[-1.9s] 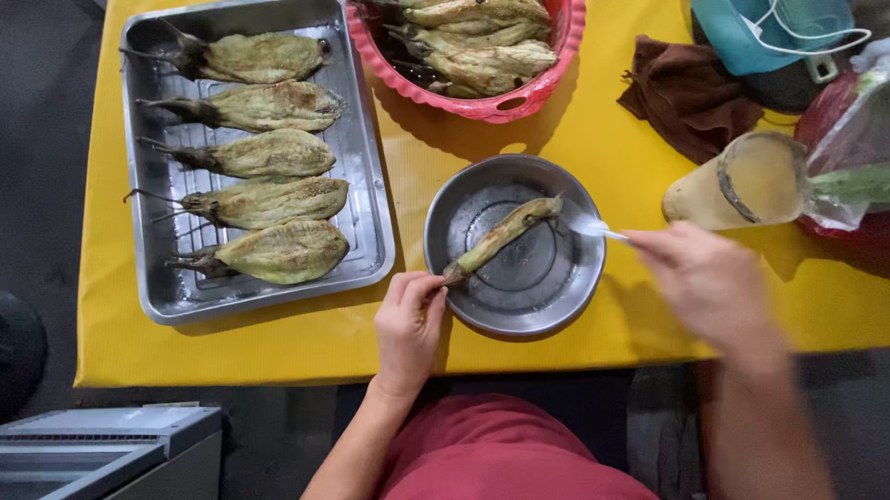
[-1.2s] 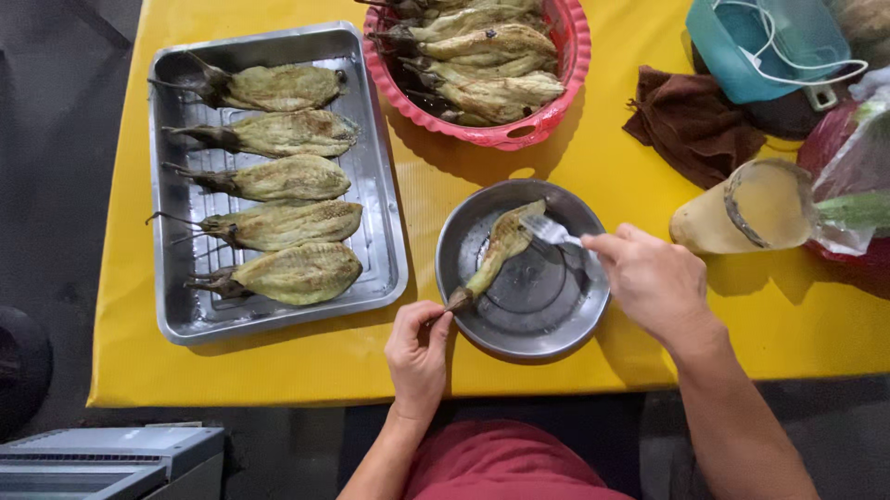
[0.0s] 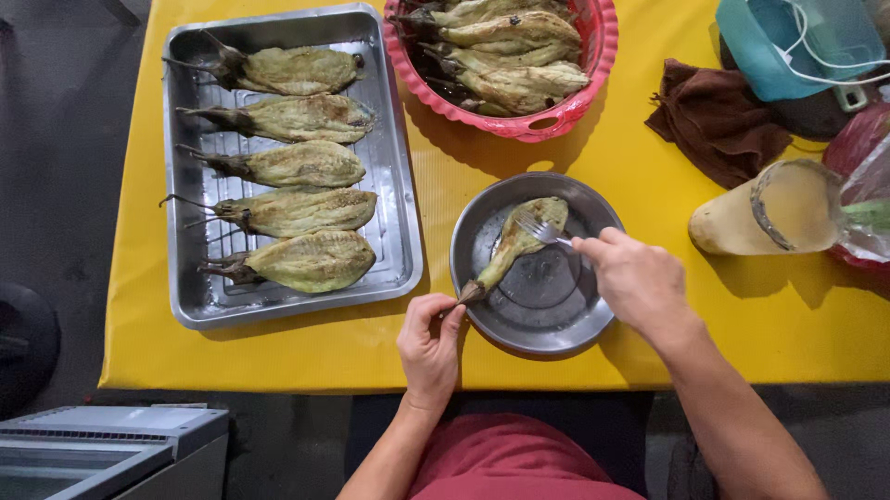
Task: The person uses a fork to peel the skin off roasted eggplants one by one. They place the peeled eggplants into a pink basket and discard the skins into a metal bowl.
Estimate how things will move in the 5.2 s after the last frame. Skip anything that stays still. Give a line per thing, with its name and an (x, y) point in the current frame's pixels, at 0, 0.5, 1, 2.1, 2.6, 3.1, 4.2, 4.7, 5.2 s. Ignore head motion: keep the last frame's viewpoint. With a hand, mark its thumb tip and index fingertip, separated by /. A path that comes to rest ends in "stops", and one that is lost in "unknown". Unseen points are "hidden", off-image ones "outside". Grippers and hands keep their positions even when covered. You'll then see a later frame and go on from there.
metal fork: (556, 239) (532, 274) (522, 287) (534, 267) (549, 243) (580, 232) (452, 205) (343, 101) (422, 143)
peeled roasted eggplant: (520, 239) (521, 242) (520, 250) (523, 254) (524, 256) (525, 258) (355, 197) (282, 68) (290, 88)
left hand: (460, 308)/(451, 303) (463, 308)/(451, 305) (475, 314)/(461, 307) (488, 321)/(484, 307) (488, 321)/(486, 308) (492, 320)/(490, 306) (285, 223)/(277, 211) (202, 54)/(189, 47) (354, 33)/(353, 27)
right hand: (590, 257)/(575, 247) (568, 295)/(551, 283) (566, 318)/(543, 299) (572, 283)/(556, 274) (582, 256)/(568, 249) (608, 246)/(596, 237) (488, 226)/(468, 209) (373, 121)/(355, 107) (459, 174)/(448, 154)

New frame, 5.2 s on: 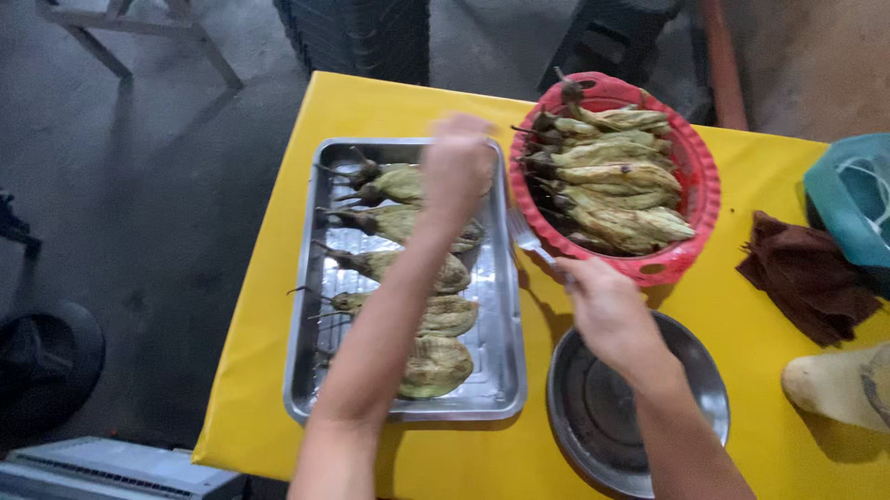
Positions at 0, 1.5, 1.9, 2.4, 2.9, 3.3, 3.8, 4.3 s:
metal fork: (535, 247) (573, 210) (576, 208) (598, 199) (690, 335) (662, 394) (679, 375) (643, 394)
peeled roasted eggplant: (608, 150) (608, 150) (608, 150) (626, 159) (632, 334) (607, 381) (609, 375) (612, 370)
left hand: (486, 140)/(484, 134) (544, 139)/(541, 140) (523, 145)/(516, 143) (596, 136)/(584, 132) (579, 379)/(572, 369) (549, 426)/(544, 418) (550, 424)/(540, 419) (554, 430)/(548, 421)
right hand: (569, 282)/(560, 261) (599, 232)/(586, 219) (607, 234)/(597, 217) (613, 221)/(606, 200) (717, 358)/(700, 338) (698, 423)/(685, 405) (712, 414)/(699, 397) (682, 425)/(667, 407)

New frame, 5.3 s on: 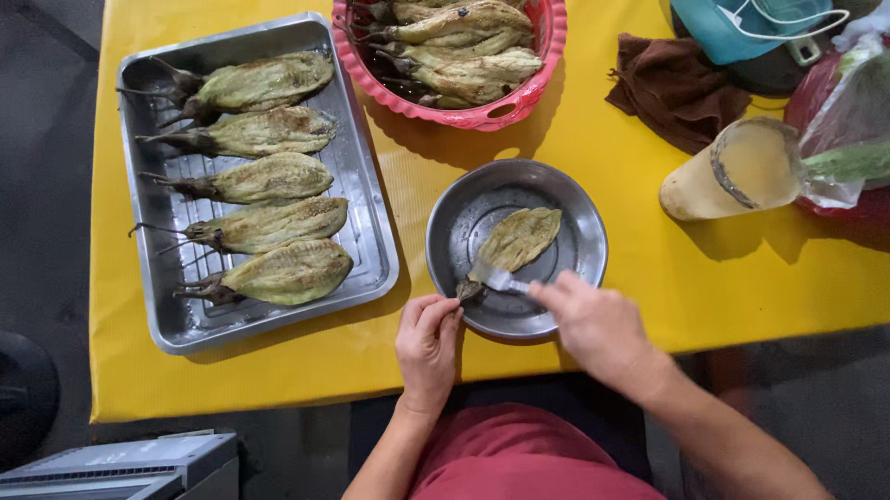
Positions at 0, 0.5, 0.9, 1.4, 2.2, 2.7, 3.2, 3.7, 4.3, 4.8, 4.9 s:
metal fork: (512, 285) (522, 293) (559, 264) (526, 255) (565, 263) (525, 261) (362, 153) (377, 201) (500, 125) (554, 130) (573, 172)
peeled roasted eggplant: (515, 243) (509, 250) (509, 251) (510, 251) (519, 253) (462, 245) (260, 118) (276, 138) stops
peeled roasted eggplant with a dark spot: (462, 19) (462, 19) (462, 19) (462, 19) (462, 19) (462, 19) (462, 19) (462, 19) (462, 19) (523, 107) (538, 150)
left hand: (456, 310)/(452, 302) (460, 308)/(453, 297) (461, 309)/(455, 297) (462, 310)/(456, 298) (473, 294)/(466, 284) (404, 276)/(398, 266) (196, 128)/(192, 124) (250, 94)/(247, 73) (399, 42)/(392, 39) (482, 149)/(469, 145) (480, 218)/(464, 220)
right hand: (556, 308)/(534, 292) (575, 314)/(548, 297) (596, 285)/(583, 273) (566, 274)/(544, 267) (607, 286)/(592, 273) (558, 281)/(537, 261) (391, 178)/(374, 157) (419, 218)/(402, 207) (529, 153)/(516, 136) (571, 155)/(561, 138) (603, 195)/(591, 178)

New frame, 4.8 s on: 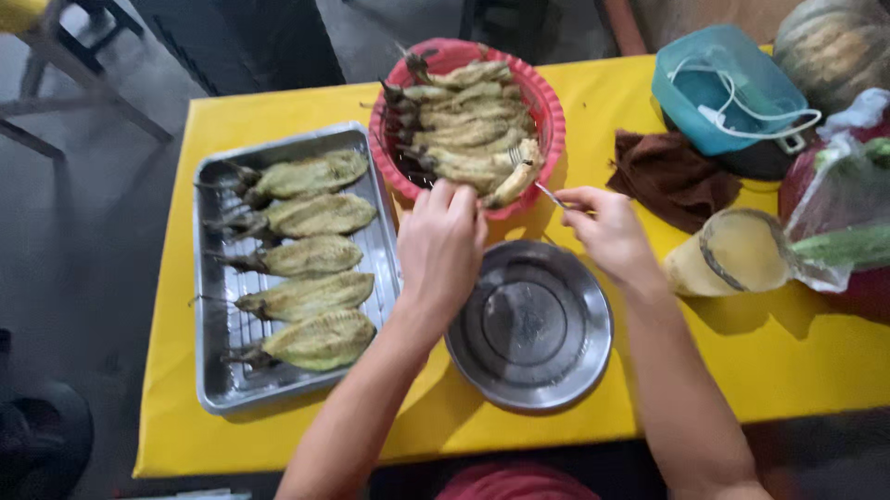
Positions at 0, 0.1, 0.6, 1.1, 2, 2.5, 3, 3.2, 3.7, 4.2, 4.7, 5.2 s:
metal fork: (551, 194) (567, 233) (555, 303) (544, 298) (516, 315) (516, 321) (506, 327) (500, 337) (489, 348) (503, 319) (524, 293) (541, 272)
peeled roasted eggplant with a dark spot: (515, 181) (526, 219) (496, 303) (496, 304) (496, 298) (498, 290) (499, 290) (497, 291) (493, 294) stops
left hand: (480, 213)/(468, 210) (477, 274)/(462, 275) (442, 359)/(432, 352) (442, 361)/(441, 357) (443, 362)/(439, 356) (447, 360)/(441, 353) (455, 360)/(447, 351) (456, 360)/(448, 351) (460, 357)/(454, 348) stops
right hand: (566, 217)/(557, 201) (595, 255)/(584, 239) (597, 333)/(583, 317) (580, 315)/(567, 301) (558, 337)/(536, 325) (559, 343)/(538, 326) (553, 354)/(528, 335) (543, 360)/(525, 343) (535, 382)/(510, 358) (544, 336)/(526, 322) (562, 303)/(545, 296) (578, 288)/(563, 278)

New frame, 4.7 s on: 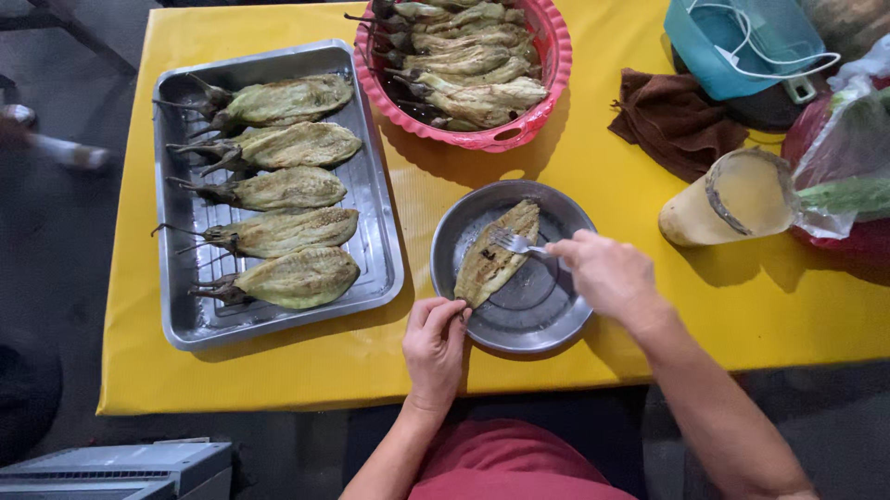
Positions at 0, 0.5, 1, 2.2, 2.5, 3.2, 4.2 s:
metal fork: (527, 247) (544, 226) (552, 267) (369, 222) (402, 224) (537, 199) (510, 171)
peeled roasted eggplant with a dark spot: (496, 253) (496, 254) (496, 255) (283, 181) (294, 185) (283, 184) (283, 184)
left hand: (465, 313)/(460, 304) (467, 313)/(459, 304) (462, 301)/(454, 297) (193, 176)/(189, 173) (186, 182)/(165, 168) (414, 77)/(416, 74) (417, 73)/(413, 63)
right hand: (566, 257)/(549, 251) (582, 241)/(567, 232) (599, 293)/(581, 275) (399, 232)/(387, 229) (443, 241)/(430, 226) (569, 232)/(559, 211) (544, 203)/(536, 182)

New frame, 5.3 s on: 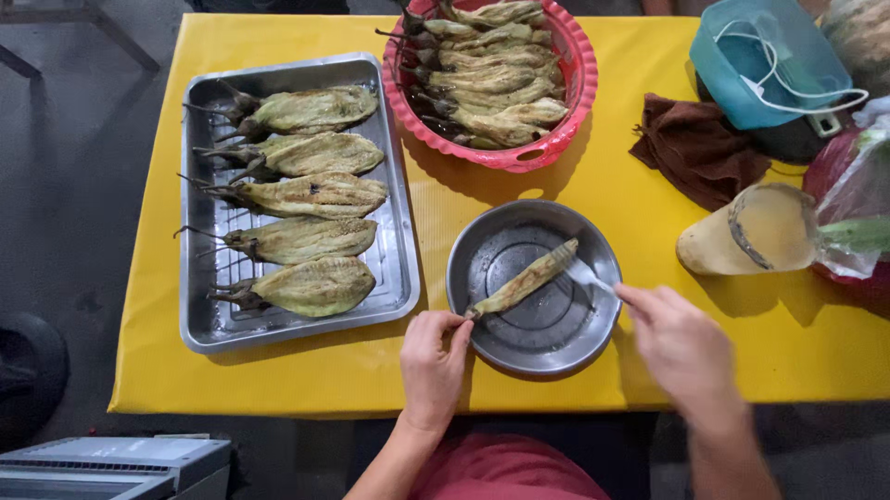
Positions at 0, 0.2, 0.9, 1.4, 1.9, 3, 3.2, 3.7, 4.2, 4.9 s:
metal fork: (592, 279) (570, 281) (585, 266) (561, 269) (540, 286) (517, 309) (512, 323) (525, 284) (554, 266) (561, 297)
right hand: (631, 310)/(619, 291) (610, 306)/(594, 291) (615, 294)/(603, 276) (595, 299)/(581, 280) (578, 316)/(562, 296) (561, 339)/(540, 318) (554, 352)/(529, 328) (573, 312)/(550, 294) (592, 289)/(575, 274) (598, 322)/(581, 306)

